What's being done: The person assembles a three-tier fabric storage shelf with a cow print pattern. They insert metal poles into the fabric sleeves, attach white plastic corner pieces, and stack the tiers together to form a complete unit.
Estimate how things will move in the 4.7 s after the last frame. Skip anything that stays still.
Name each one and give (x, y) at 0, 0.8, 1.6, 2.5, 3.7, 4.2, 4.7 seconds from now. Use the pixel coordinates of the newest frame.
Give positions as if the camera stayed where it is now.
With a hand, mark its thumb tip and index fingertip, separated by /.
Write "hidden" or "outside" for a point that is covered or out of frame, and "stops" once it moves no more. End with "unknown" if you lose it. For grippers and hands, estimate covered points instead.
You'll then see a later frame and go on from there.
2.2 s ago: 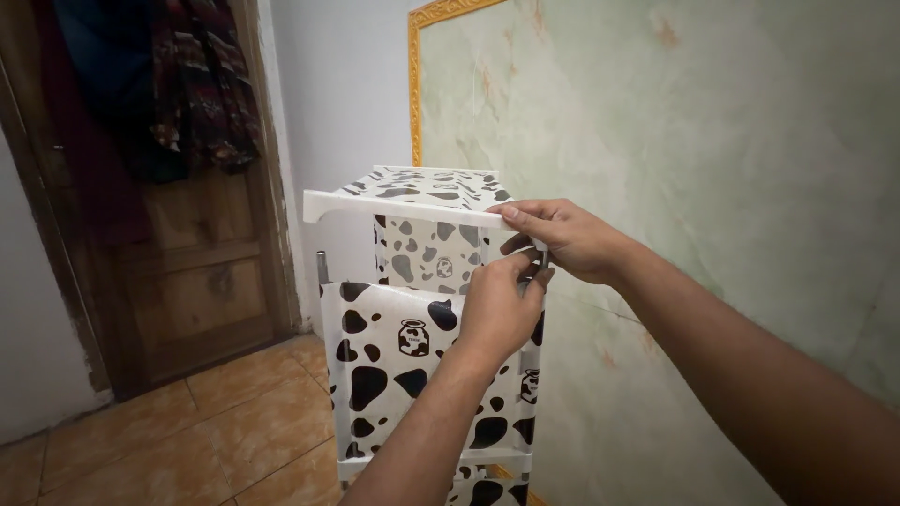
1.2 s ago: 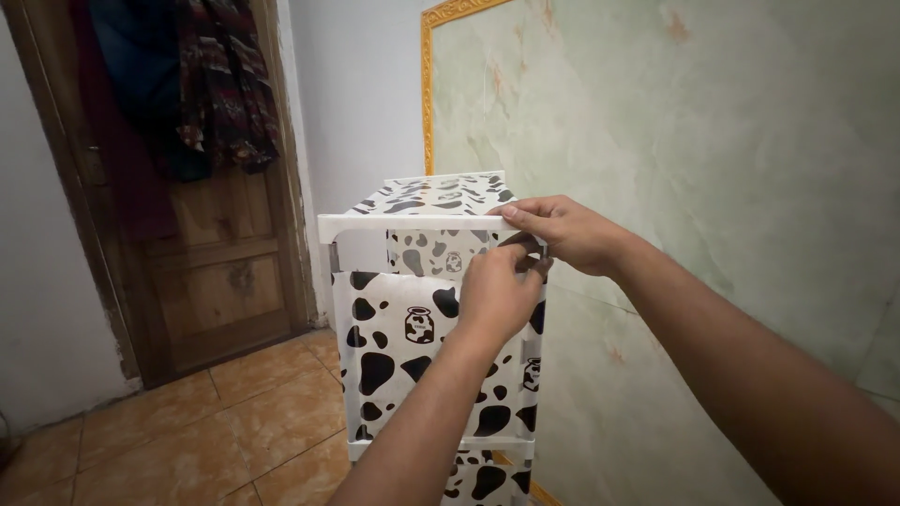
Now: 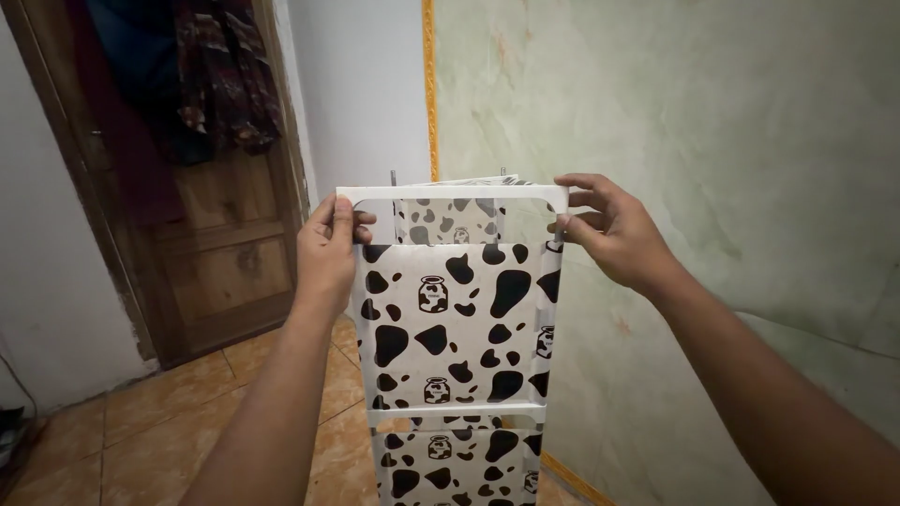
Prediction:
cow print fabric shelf unit: (456, 358) (456, 366) (458, 371) (443, 364) (477, 374) (511, 365) (521, 377)
cow print shelf panel with white plastic ends: (453, 186) (453, 182) (450, 186) (467, 181) (466, 183) (505, 177) (523, 180)
left hand: (347, 198)/(365, 194) (352, 204)/(361, 192) (356, 206)/(365, 194) (357, 226)/(364, 201) (380, 297)/(377, 284) (489, 302)/(485, 283) (549, 289)/(542, 271)
right hand: (561, 221)/(559, 184) (570, 218)/(564, 195) (572, 218)/(566, 199) (373, 203)/(358, 185) (581, 342)/(578, 339) (619, 284)/(614, 288) (638, 286)/(639, 286)

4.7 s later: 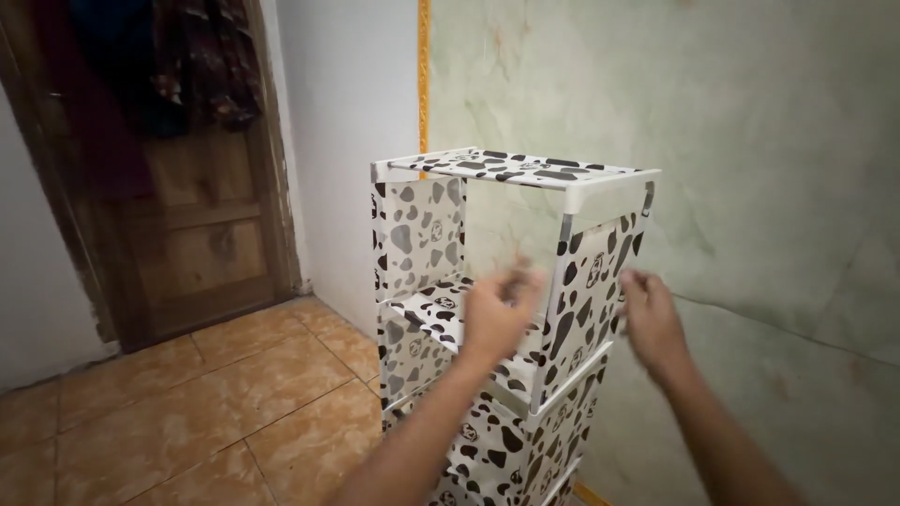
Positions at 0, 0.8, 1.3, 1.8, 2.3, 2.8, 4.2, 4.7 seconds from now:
cow print fabric shelf unit: (506, 368) (498, 335) (463, 350) (442, 362) (419, 361) (417, 368) (413, 378) (421, 370)
cow print shelf panel with white plastic ends: (513, 170) (538, 163) (479, 169) (446, 173) (437, 177) (433, 177) (436, 183) (453, 177)
left hand: (537, 279)/(530, 261) (397, 218)/(375, 195) (346, 238)/(333, 226) (372, 278)/(351, 247) (366, 268)/(345, 247) (351, 254)/(335, 223) (345, 256)/(336, 234) (284, 192)/(279, 186)
right hand: (623, 279)/(623, 279) (603, 320)/(626, 304) (583, 296)/(607, 288) (570, 250)/(611, 224) (354, 218)/(333, 199) (352, 199)/(331, 181) (352, 236)/(343, 193) (326, 274)/(340, 252)

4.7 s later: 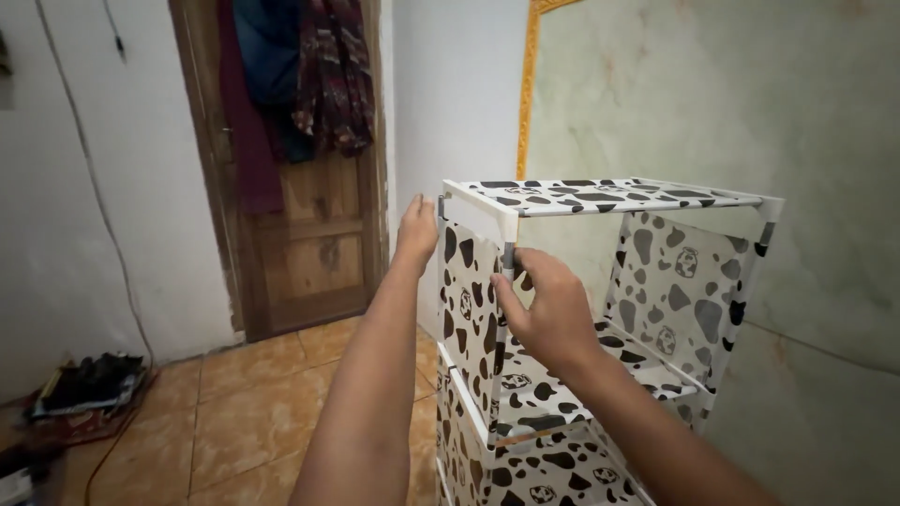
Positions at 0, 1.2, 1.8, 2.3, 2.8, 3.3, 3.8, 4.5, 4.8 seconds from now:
cow print fabric shelf unit: (555, 382) (547, 369) (546, 373) (547, 373) (545, 375) (543, 369) (541, 361) (538, 356) (529, 355)
cow print shelf panel with white plastic ends: (605, 197) (550, 192) (553, 194) (555, 195) (557, 195) (554, 195) (550, 197) (545, 192) (553, 190)
left hand: (429, 202)/(421, 196) (513, 240)/(503, 222) (507, 243)/(499, 214) (506, 239)/(500, 215) (507, 242)/(499, 223) (504, 239)/(497, 219) (503, 241)/(500, 222) (501, 238)/(493, 226) (501, 242)/(494, 233)
right hand: (496, 277)/(507, 259) (631, 224)/(643, 190) (521, 209)/(501, 194) (520, 211)/(502, 197) (523, 214)/(504, 198) (517, 213)/(500, 199) (517, 214)/(501, 200) (501, 181)/(492, 177) (436, 155)/(439, 150)

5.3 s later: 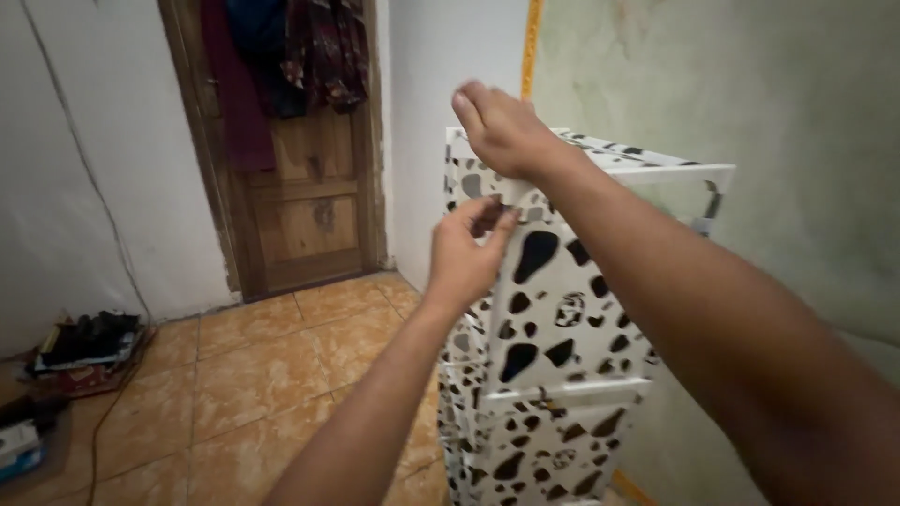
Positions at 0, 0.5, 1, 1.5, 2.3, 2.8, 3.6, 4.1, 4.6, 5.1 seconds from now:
cow print fabric shelf unit: (551, 344) (515, 342) (521, 336) (531, 339) (524, 347) (520, 342) (511, 339) (517, 349) (519, 339) (497, 362)
cow print shelf panel with white plastic ends: (584, 150) (519, 151) (532, 148) (539, 153) (542, 159) (530, 151) (529, 157) (532, 165) (533, 153) (519, 152)
left hand: (519, 214)/(508, 205) (434, 191)/(421, 169) (541, 177)/(534, 170) (545, 184)/(538, 175) (542, 187)/(536, 177) (544, 187)/(541, 175) (442, 119)/(437, 163) (488, 242)/(456, 165) (416, 187)/(340, 149) (589, 211)/(557, 148)
right hand: (457, 97)/(459, 96) (595, 147)/(593, 152) (587, 112)/(585, 111) (594, 64)/(581, 58) (592, 86)/(581, 75) (569, 118)/(561, 109) (667, 210)/(677, 194) (659, 242)/(665, 232) (668, 267)/(679, 263) (576, 285)/(590, 264)

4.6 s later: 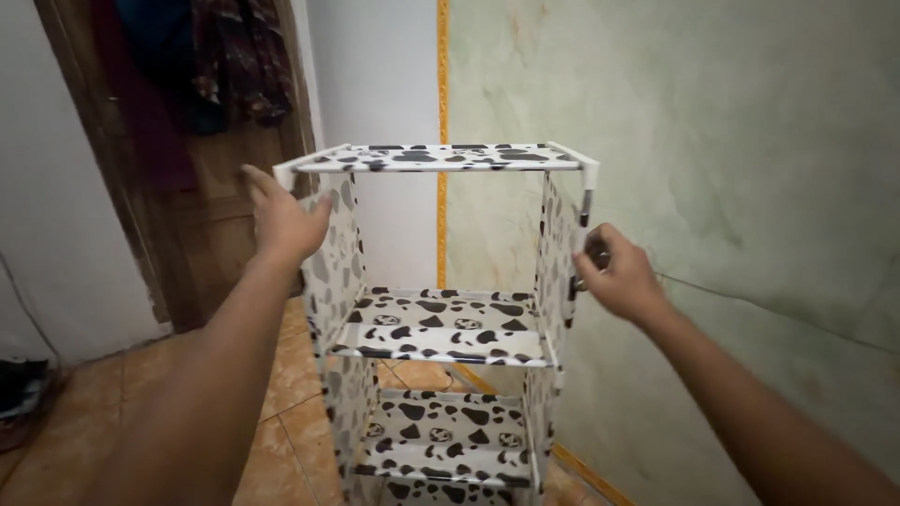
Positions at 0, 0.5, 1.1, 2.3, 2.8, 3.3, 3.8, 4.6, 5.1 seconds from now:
cow print fabric shelf unit: (443, 340) (406, 365) (429, 356) (449, 321) (454, 321) (458, 320) (458, 326) (440, 351) (545, 354)
cow print shelf panel with white plastic ends: (439, 156) (408, 157) (408, 158) (459, 154) (434, 158) (438, 156) (450, 163) (446, 198) (573, 209)
left hand: (328, 198)/(242, 166) (475, 210)/(437, 151) (407, 226)/(392, 179) (377, 204)/(384, 216) (372, 209)/(373, 222) (372, 210)/(374, 224) (374, 214)/(375, 225) (375, 215)/(381, 221) (554, 269)/(539, 266)
right hand: (578, 255)/(590, 250) (483, 281)/(496, 260) (549, 211)/(549, 202) (301, 97)/(309, 93) (458, 56)/(460, 54) (512, 78)/(506, 84) (514, 97)/(513, 102) (485, 235)/(475, 249) (752, 250)/(724, 258)

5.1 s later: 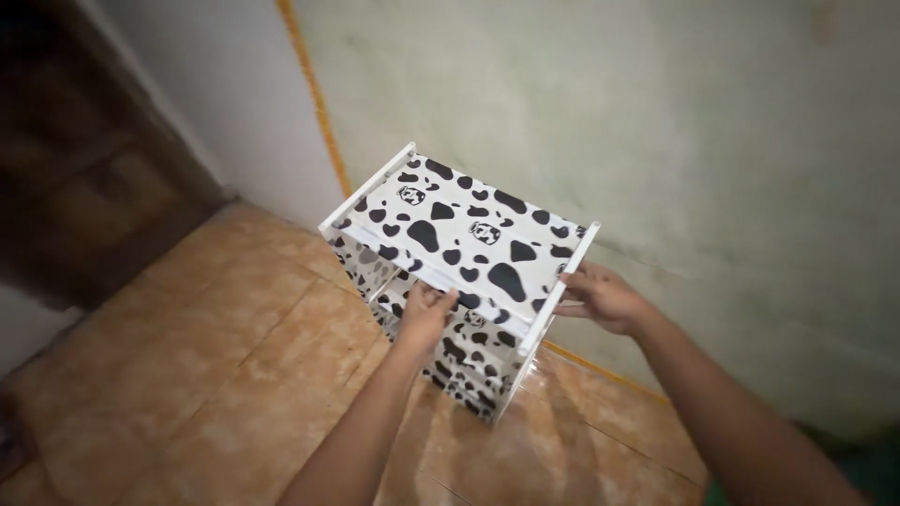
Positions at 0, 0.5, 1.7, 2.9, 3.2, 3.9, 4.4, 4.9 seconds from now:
cow print fabric shelf unit: (457, 330) (556, 343) (635, 356) (638, 370) stops
cow print shelf panel with white plastic ends: (457, 236) (633, 271) (723, 274) (726, 287) stops
left hand: (453, 293)/(442, 282) (647, 345)/(629, 330) (580, 265)/(574, 253) (538, 252)/(580, 264) (538, 260)/(589, 272) (537, 284)/(580, 286) (521, 337)/(551, 334) (513, 385)/(540, 381)
right hand: (562, 276)/(550, 269) (773, 331)/(751, 313) (869, 386)/(873, 371) outside outside outside outside/(776, 471) outside/(715, 502)

